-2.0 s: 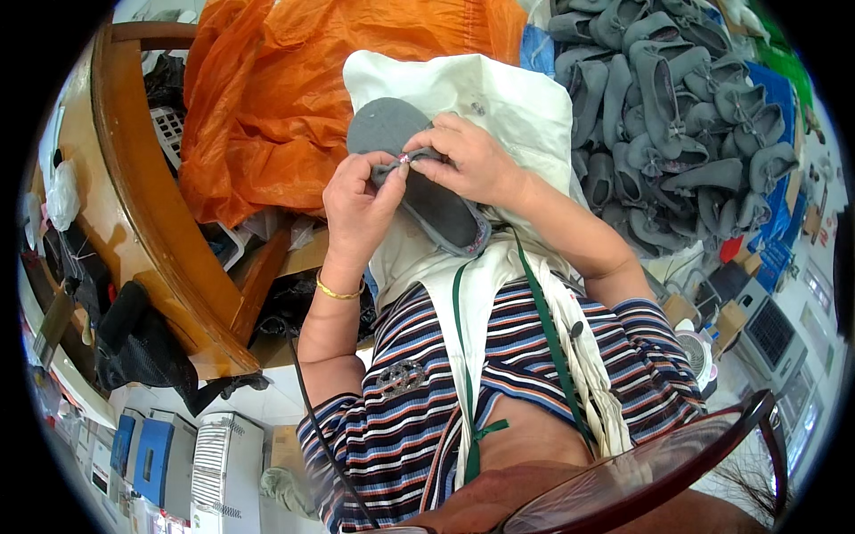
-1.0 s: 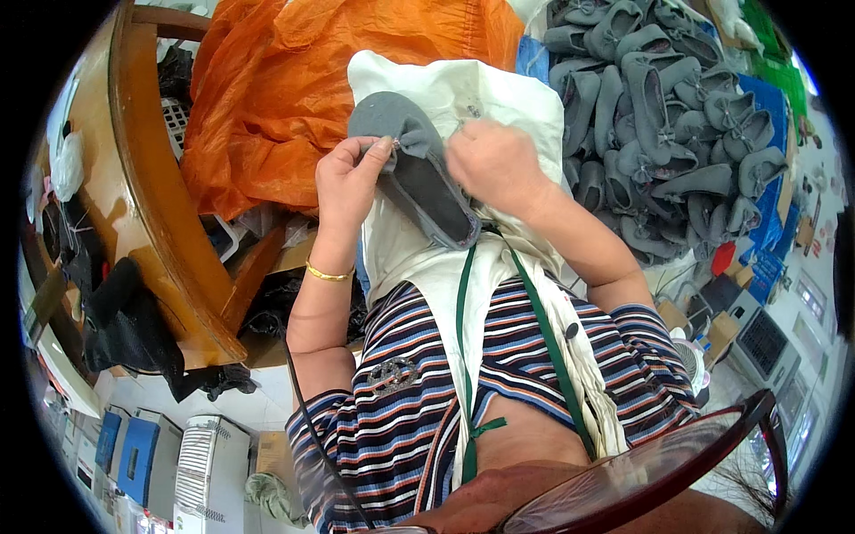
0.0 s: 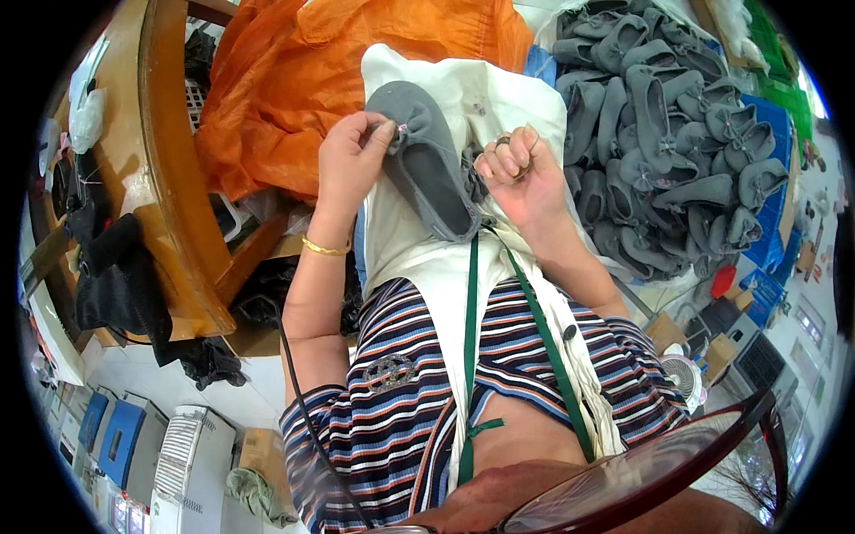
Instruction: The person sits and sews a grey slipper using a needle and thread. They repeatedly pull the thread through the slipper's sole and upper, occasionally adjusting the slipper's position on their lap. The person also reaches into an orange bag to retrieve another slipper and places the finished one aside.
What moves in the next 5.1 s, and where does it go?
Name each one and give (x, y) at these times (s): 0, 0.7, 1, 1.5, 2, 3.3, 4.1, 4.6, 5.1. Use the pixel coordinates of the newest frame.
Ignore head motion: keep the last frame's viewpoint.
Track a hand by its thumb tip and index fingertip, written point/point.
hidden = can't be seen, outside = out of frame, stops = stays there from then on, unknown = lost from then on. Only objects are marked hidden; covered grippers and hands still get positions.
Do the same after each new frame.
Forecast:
sewing needle with thread: (492, 142) (530, 174) (451, 145) (417, 137) (408, 134) (396, 125) (395, 126) (392, 117) (393, 80)
left hand: (385, 127)/(384, 125) (405, 115)/(381, 127) (396, 121)/(388, 125) stops
right hand: (528, 130)/(528, 164) (534, 184)/(526, 175) (468, 152)/(458, 143) (428, 141)/(430, 138) (421, 140)/(420, 135) (418, 145)/(416, 135) (416, 143)/(418, 138) (399, 120)/(404, 113) (406, 66)/(401, 80)

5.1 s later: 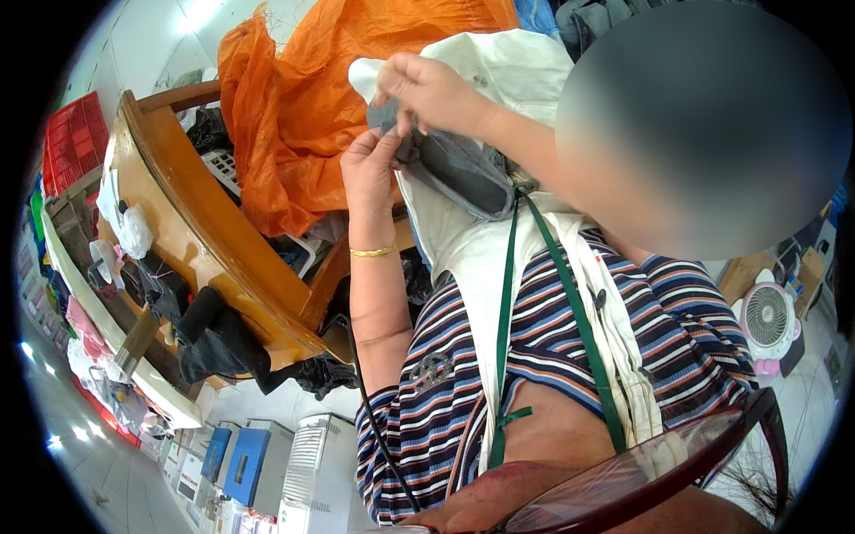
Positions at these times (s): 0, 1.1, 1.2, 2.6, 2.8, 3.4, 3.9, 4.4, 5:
grey slipper with bow: (442, 160) (435, 153) (436, 152) (466, 171) (487, 207) (487, 192) (486, 195) (480, 198) (487, 192)
sewing needle with thread: (375, 97) hidden hidden (460, 155) (507, 150) (546, 173) (500, 148) (487, 144) (596, 75)
left hand: (395, 130)/(401, 133) (391, 145)/(372, 143) (389, 146)/(369, 141) (465, 124)/(475, 106) (486, 147)/(496, 133) (505, 150)/(490, 160) (487, 154)/(479, 160) (477, 149)/(476, 151) (471, 149)/(472, 156)
right hand: (380, 81)/(384, 94) (443, 104)/(444, 100) (444, 104)/(448, 101) (477, 153)/(493, 180) (519, 155)/(516, 172) (553, 175)/(557, 163) (515, 149)/(512, 144) (500, 143)/(499, 142) (604, 76)/(605, 83)

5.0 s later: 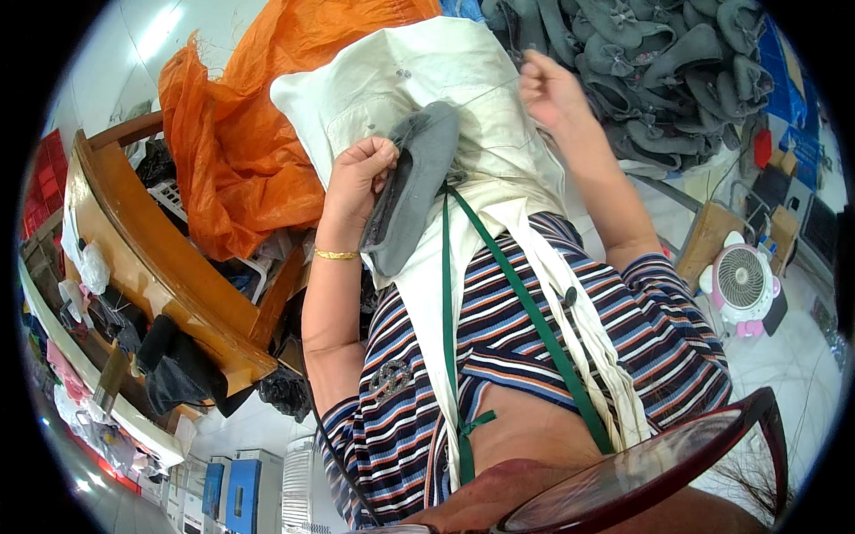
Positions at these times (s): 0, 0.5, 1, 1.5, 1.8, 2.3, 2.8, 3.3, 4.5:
sewing needle with thread: (521, 53) (572, 63) (635, 68) (455, 121) (425, 132) (411, 129) (434, 102) (560, 45) (427, 108)
left hand: (391, 145)/(393, 153) (416, 135)/(386, 151) (412, 131)/(394, 112) (408, 141)/(405, 151) (408, 132)/(417, 140) (403, 141)/(405, 148) (409, 148)/(407, 148) (413, 142)/(409, 140) (405, 124)/(402, 125)
right hand: (530, 53)/(531, 60) (577, 60)/(575, 65) (633, 65)/(632, 65) (464, 127)/(468, 118) (438, 155)/(439, 142) (426, 130)/(429, 128) (442, 85)/(440, 95) (581, 37)/(576, 38) (451, 115)/(448, 112)

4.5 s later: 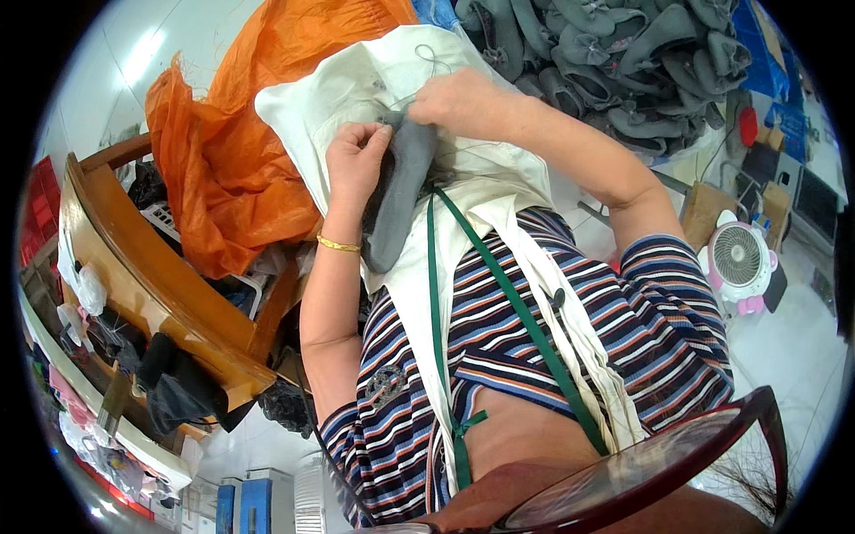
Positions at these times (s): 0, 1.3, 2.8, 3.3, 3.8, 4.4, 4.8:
grey slipper with bow: (401, 187) (397, 187) (401, 156) (352, 142) (332, 161) (432, 49) hidden
sewing needle with thread: (405, 112) hidden (440, 74) hidden hidden hidden hidden
thread snips on green ribbon: hidden (410, 128) (448, 168) stops
left hand: (384, 129)/(381, 131) (380, 127)/(381, 129) (405, 159)/(391, 161) (354, 177)/(351, 169) (330, 171)/(329, 173) (388, 140)/(359, 112) (363, 147)/(349, 132)
right hand: (429, 117)/(425, 114) (406, 136)/(423, 121) (459, 80)/(454, 77) (393, 105)/(401, 108) (354, 127)/(373, 124) (495, 58)/(487, 69) (765, 71)/(755, 62)

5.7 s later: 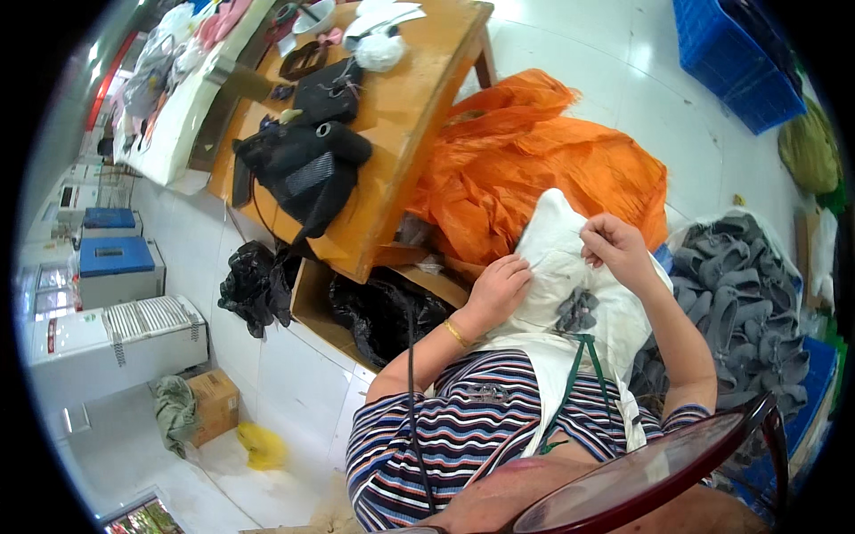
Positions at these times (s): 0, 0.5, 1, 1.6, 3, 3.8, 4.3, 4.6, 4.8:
sewing needle with thread: (583, 240) (302, 87) (313, 83) (310, 96) hidden hidden hidden hidden hidden
left hand: (525, 287)/(531, 275) (454, 265)/(452, 260) (413, 228)/(407, 222) (414, 229)/(409, 228) (406, 194)/(401, 194) (403, 189)/(396, 189) (403, 191)/(397, 193) (397, 206)/(392, 208) (422, 226)/(422, 228)
right hand: (586, 235)/(584, 236) (311, 92)/(318, 88) (332, 75)/(331, 73) (324, 97)/(324, 90) (615, 326)/(612, 327) (615, 339)/(611, 341) (615, 333)/(611, 336) (664, 270)/(663, 271) (594, 245)/(593, 243)

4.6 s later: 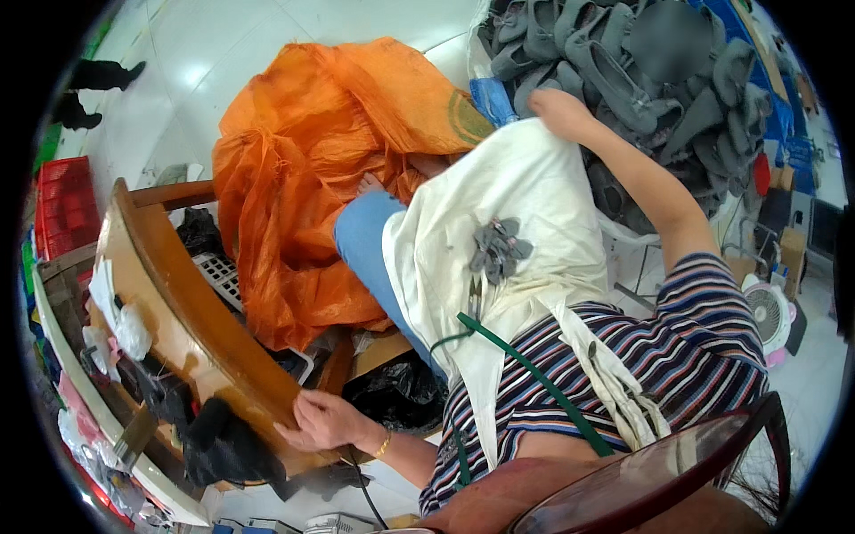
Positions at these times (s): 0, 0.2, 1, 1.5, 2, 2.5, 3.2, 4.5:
large orange woven bag: (321, 174) (321, 174) (349, 165) (340, 168) stops
plain grey slipper: hidden hidden (480, 161) (479, 162) (384, 158) (371, 182) (371, 182) hidden
plain grey slipper: hidden hidden hidden hidden (390, 126) (390, 148) (390, 148) hidden
left hand: (299, 395)/(299, 398) (329, 391)/(333, 390) (425, 309)/(424, 303) (427, 316)/(425, 310) (419, 311)/(417, 303) (418, 300)/(412, 295) (346, 288)/(343, 292) (316, 398)/(301, 404)
right hand: (528, 108)/(528, 108) (448, 166)/(444, 165) (507, 138)/(506, 138) (504, 157)/(508, 148) (410, 141)/(402, 137) (425, 213)/(429, 202) (514, 137)/(512, 133) (117, 262)/(118, 251)

